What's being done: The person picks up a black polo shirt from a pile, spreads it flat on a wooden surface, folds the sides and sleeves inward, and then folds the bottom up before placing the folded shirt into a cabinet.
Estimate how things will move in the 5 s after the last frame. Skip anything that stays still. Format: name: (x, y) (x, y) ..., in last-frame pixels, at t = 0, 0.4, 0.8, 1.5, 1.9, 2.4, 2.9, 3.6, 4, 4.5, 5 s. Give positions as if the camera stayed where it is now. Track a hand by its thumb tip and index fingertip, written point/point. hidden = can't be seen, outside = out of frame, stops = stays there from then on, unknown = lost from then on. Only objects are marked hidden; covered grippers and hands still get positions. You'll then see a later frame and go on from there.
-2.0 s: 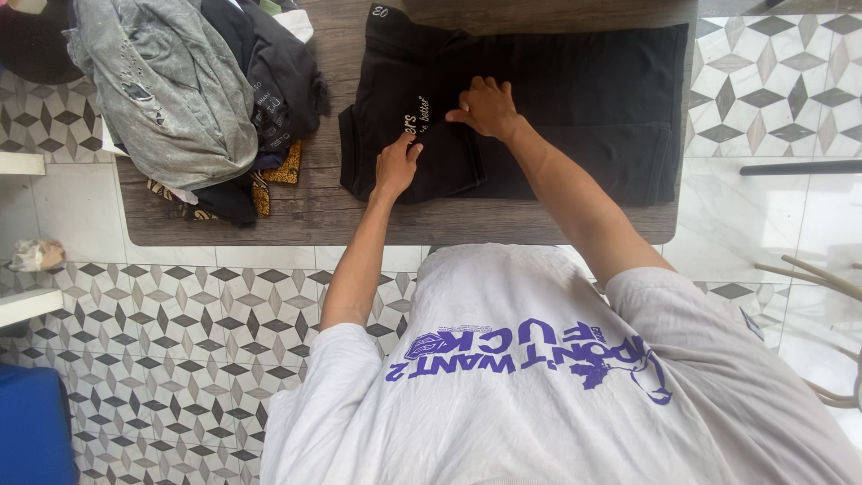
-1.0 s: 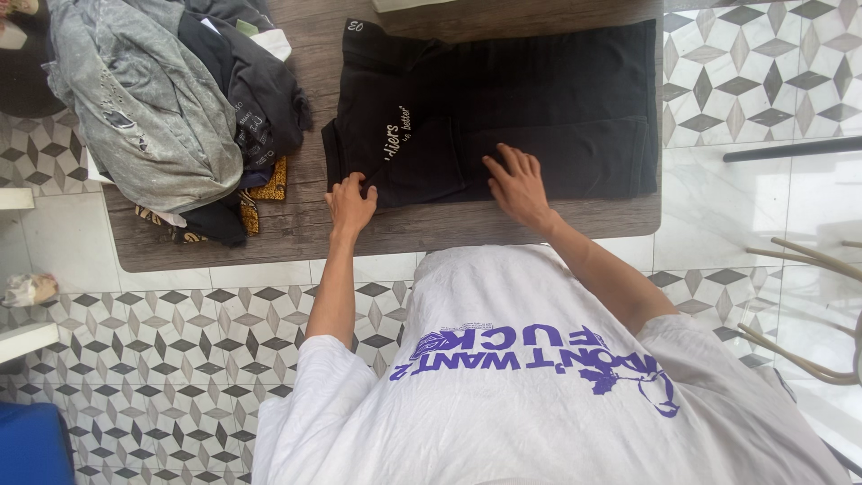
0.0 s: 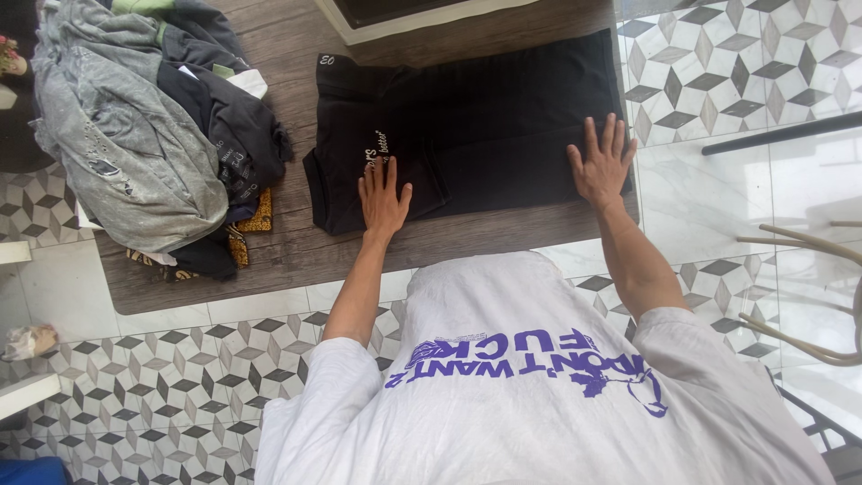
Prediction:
black polo shirt: (469, 132) (467, 138) (470, 153) (471, 160) (472, 163) (469, 165) (464, 189) stops
left hand: (405, 186)/(388, 161) (376, 211)/(354, 190) (374, 215)/(355, 194) (368, 124)/(373, 75) (355, 107)/(352, 91) (340, 102)/(339, 95) (358, 192)/(353, 181) (347, 187)/(340, 166) (333, 185)/(323, 163) (439, 181)/(427, 154) (396, 177)/(383, 158)
right hand: (566, 147)/(589, 118) (545, 178)/(556, 149) (549, 192)/(558, 167) (583, 89)/(575, 65) (591, 83)/(590, 74) (608, 94)/(603, 83) (612, 162)/(606, 151) (572, 168)/(568, 145) (552, 168)/(563, 142) (487, 163)/(489, 135) (586, 142)/(593, 120)

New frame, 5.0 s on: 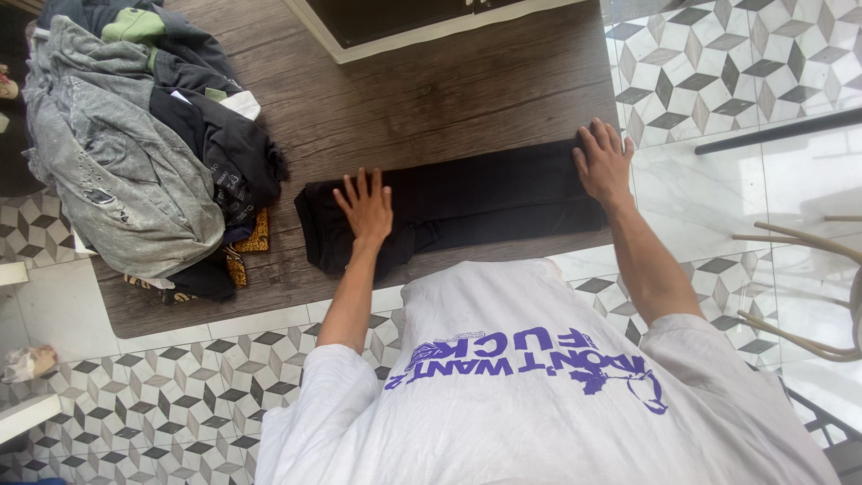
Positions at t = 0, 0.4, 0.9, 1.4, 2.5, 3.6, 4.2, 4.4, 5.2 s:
black polo shirt: (455, 202) (462, 201) (460, 197) (456, 196) (446, 198) (466, 186) (461, 189) (464, 187) (471, 182)
left hand: (389, 189)/(376, 170) (349, 184)/(331, 185) (320, 192)/(311, 179) (427, 177)/(416, 151) (353, 193)/(325, 176) (416, 267)/(400, 228) (389, 249)/(357, 208) (372, 247)/(359, 213) (356, 233)/(349, 212)
right hand: (577, 150)/(583, 127) (596, 138)/(603, 133) (595, 132)/(606, 131) (475, 174)/(471, 147) (514, 173)/(519, 141) (442, 207)/(429, 185) (392, 217)/(390, 205) (400, 207)/(403, 200) (396, 209)/(393, 202)

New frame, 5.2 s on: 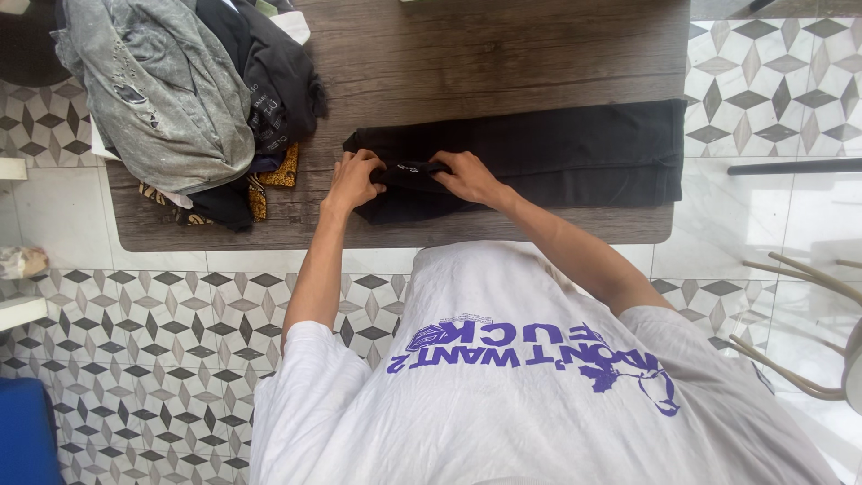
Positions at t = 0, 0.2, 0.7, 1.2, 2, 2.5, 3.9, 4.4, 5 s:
black polo shirt: (515, 160) (517, 160) (519, 160) (517, 157) (513, 160) (508, 157) (490, 167) (482, 170) (489, 169)
left hand: (387, 192)/(383, 170) (379, 181)/(378, 165) (383, 141)/(379, 143) (389, 140)/(373, 140) (426, 162)/(398, 133) (435, 167)/(424, 140) (389, 132)/(379, 114) (455, 177)/(448, 148) (407, 173)/(390, 147)
right hand: (435, 174)/(432, 167) (439, 159)/(442, 157) (474, 150)/(487, 168) (487, 149)/(500, 141) (495, 160)/(504, 128) (499, 157)/(504, 128) (625, 120)/(639, 108) (513, 170)/(516, 142) (592, 155)/(611, 129)

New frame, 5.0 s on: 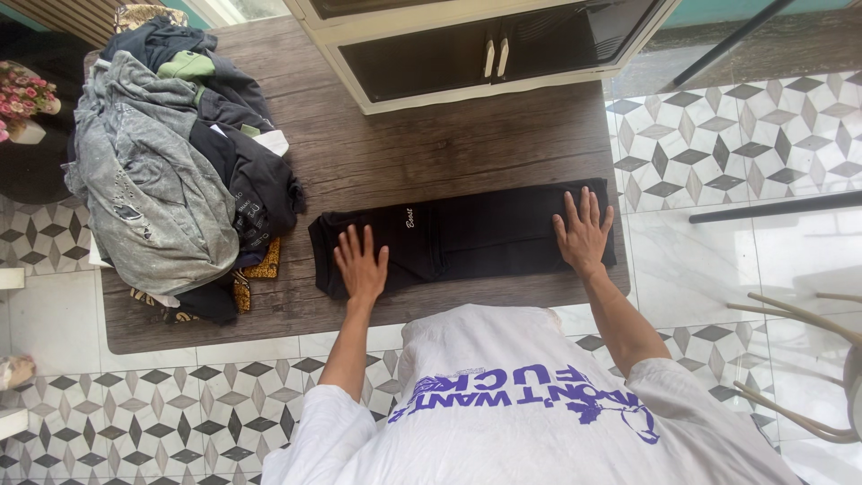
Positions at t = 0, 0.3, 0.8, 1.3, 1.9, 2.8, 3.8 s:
black polo shirt: (463, 237) (461, 240) (493, 242) (494, 245) (497, 244) (465, 243) (466, 234)
left hand: (388, 248)/(371, 225) (393, 248)/(369, 224) (423, 256)/(409, 228) (413, 253)/(396, 224) (428, 250)/(415, 224) (399, 253)/(388, 230) (533, 203)/(538, 177)
right hand: (555, 217)/(568, 193) (519, 219)/(527, 192) (417, 261)/(405, 235) (419, 275)/(414, 242) (442, 274)/(436, 245) (545, 218)/(554, 192) (585, 262)/(605, 271)

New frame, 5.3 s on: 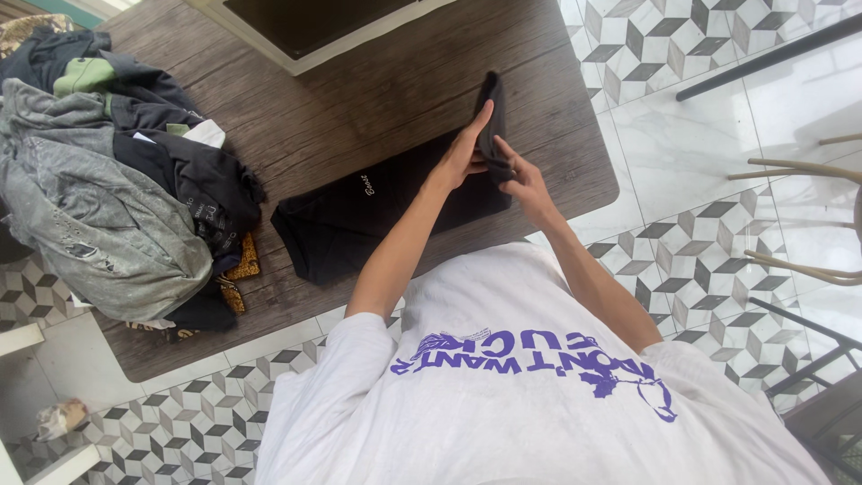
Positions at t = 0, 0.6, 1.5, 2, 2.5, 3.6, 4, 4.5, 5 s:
black polo shirt: (415, 191) (384, 211) (381, 211) (381, 213) (383, 210) (434, 180) (393, 189) stops
left hand: (484, 107)/(489, 122) (413, 188)/(409, 179) (403, 194)/(373, 178) (415, 194)/(388, 169) (407, 205)/(375, 184) (463, 184)/(454, 150) (376, 160)/(412, 152) (366, 187)/(365, 180) (353, 194)/(338, 196)
right hand: (509, 186)/(503, 158) (444, 240)/(441, 228) (437, 182)/(431, 153) (446, 166)/(454, 133) (474, 170)/(488, 156) (494, 151)/(496, 138) (399, 191)/(413, 174) (413, 200)/(401, 176) (428, 164)/(433, 151)

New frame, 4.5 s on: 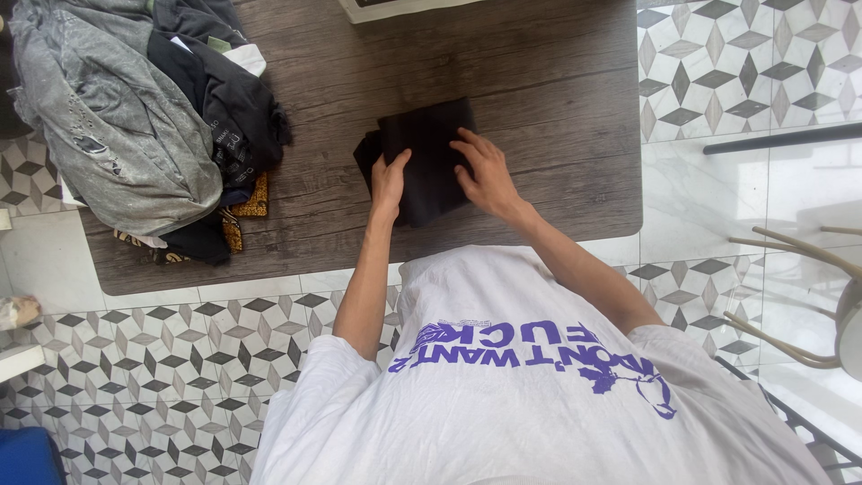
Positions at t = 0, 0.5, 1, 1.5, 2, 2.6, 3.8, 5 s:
black polo shirt: (426, 162) (425, 162) (461, 172) (456, 172) (461, 177) (458, 173) (470, 165) (468, 168)
left hand: (409, 151)/(406, 145) (392, 156)/(373, 155) (429, 158)/(406, 150) (422, 161)/(402, 154) (463, 165)/(455, 136) (456, 158)/(436, 122) (470, 167)/(453, 136) (467, 152)/(446, 119)
right hand: (455, 174)/(449, 147) (475, 144)/(478, 134) (510, 141)/(516, 111) (494, 151)/(501, 128) (467, 169)/(471, 138) (475, 156)/(494, 125) (457, 162)/(469, 130) (476, 146)/(487, 117)

